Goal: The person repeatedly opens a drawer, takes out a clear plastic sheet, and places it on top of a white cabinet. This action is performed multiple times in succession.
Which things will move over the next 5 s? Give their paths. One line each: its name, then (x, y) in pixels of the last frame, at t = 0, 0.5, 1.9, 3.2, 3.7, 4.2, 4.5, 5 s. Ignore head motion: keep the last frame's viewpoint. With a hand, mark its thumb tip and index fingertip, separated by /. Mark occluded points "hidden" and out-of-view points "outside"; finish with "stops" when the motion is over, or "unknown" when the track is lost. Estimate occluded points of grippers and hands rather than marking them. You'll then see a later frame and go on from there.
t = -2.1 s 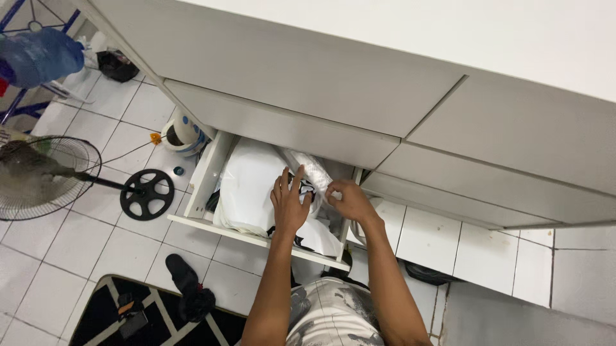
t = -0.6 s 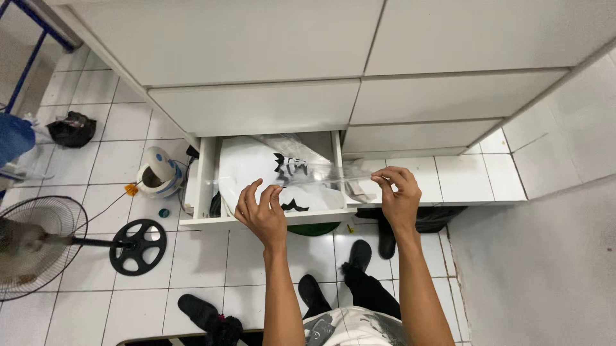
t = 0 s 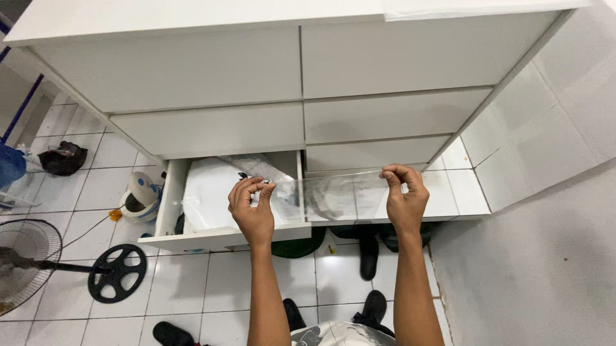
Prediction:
clear plastic sheet: (329, 195) (417, 178) outside (424, 15) (430, 9) outside outside outside
left hand: (275, 185)/(269, 189) (370, 165)/(369, 166) outside outside outside (452, 16)/outside (447, 29)/(443, 0) (442, 20)/(443, 1)
right hand: (384, 170)/(384, 168) (483, 145)/(478, 141) outside outside outside (472, 26)/outside (476, 25)/outside (474, 20)/(458, 3)

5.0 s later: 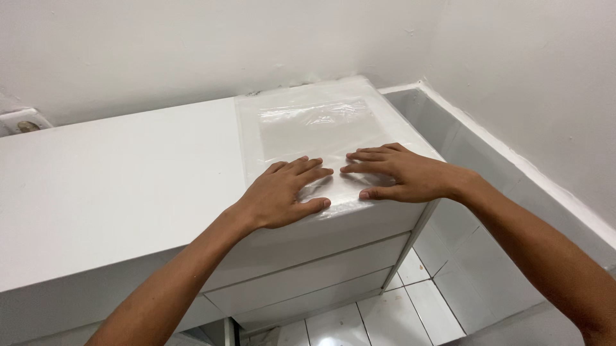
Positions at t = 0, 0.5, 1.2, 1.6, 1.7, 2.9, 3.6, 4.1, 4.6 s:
left hand: (327, 204)/(328, 172) (318, 199)/(315, 175) (306, 200)/(297, 195) (305, 204)/(296, 197) (304, 202)/(296, 197) (300, 186)/(293, 189) (300, 193)/(294, 196) (304, 205)/(296, 204) (313, 207)/(301, 202)
right hand: (362, 197)/(344, 171) (359, 193)/(350, 179) (360, 192)/(350, 181) (358, 195)/(349, 184) (357, 195)/(349, 184) (356, 179)/(353, 173) (360, 194)/(353, 181) (362, 202)/(354, 186) (360, 185)/(358, 179)

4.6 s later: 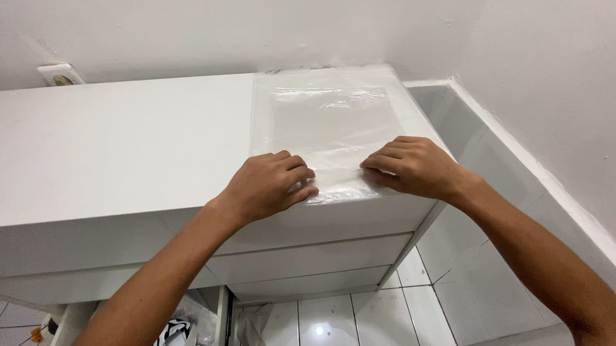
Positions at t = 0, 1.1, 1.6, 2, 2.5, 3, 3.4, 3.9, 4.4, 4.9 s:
clear plastic sheet: (334, 138) (332, 142) (329, 141) (330, 140) (329, 138) (326, 136) (323, 134) (334, 118) stops
left hand: (316, 190)/(306, 183) (303, 185)/(302, 181) (303, 181)/(299, 180) (307, 181)/(300, 180) (291, 177)/(289, 175) (290, 177)/(287, 174) (300, 181)/(294, 165) (325, 198)/(307, 157) (248, 299)/(215, 243) outside
right hand: (368, 175)/(367, 168) (372, 184)/(363, 175) (362, 185)/(357, 171) (356, 182)/(356, 173) (375, 177)/(367, 168) (378, 175)/(370, 168) (370, 183)/(359, 162) (364, 198)/(336, 158) (273, 293)/(247, 238) outside

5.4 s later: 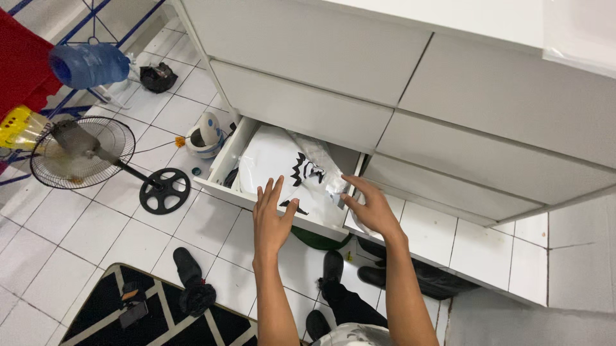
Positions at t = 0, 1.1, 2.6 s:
clear plastic sheet: (323, 165) (322, 155) (312, 131)
left hand: (298, 201)/(282, 177) (305, 177)/(296, 152) (278, 121)/(274, 127)
right hand: (340, 197)/(343, 176) (330, 174)/(336, 163) (342, 103)/(339, 102)

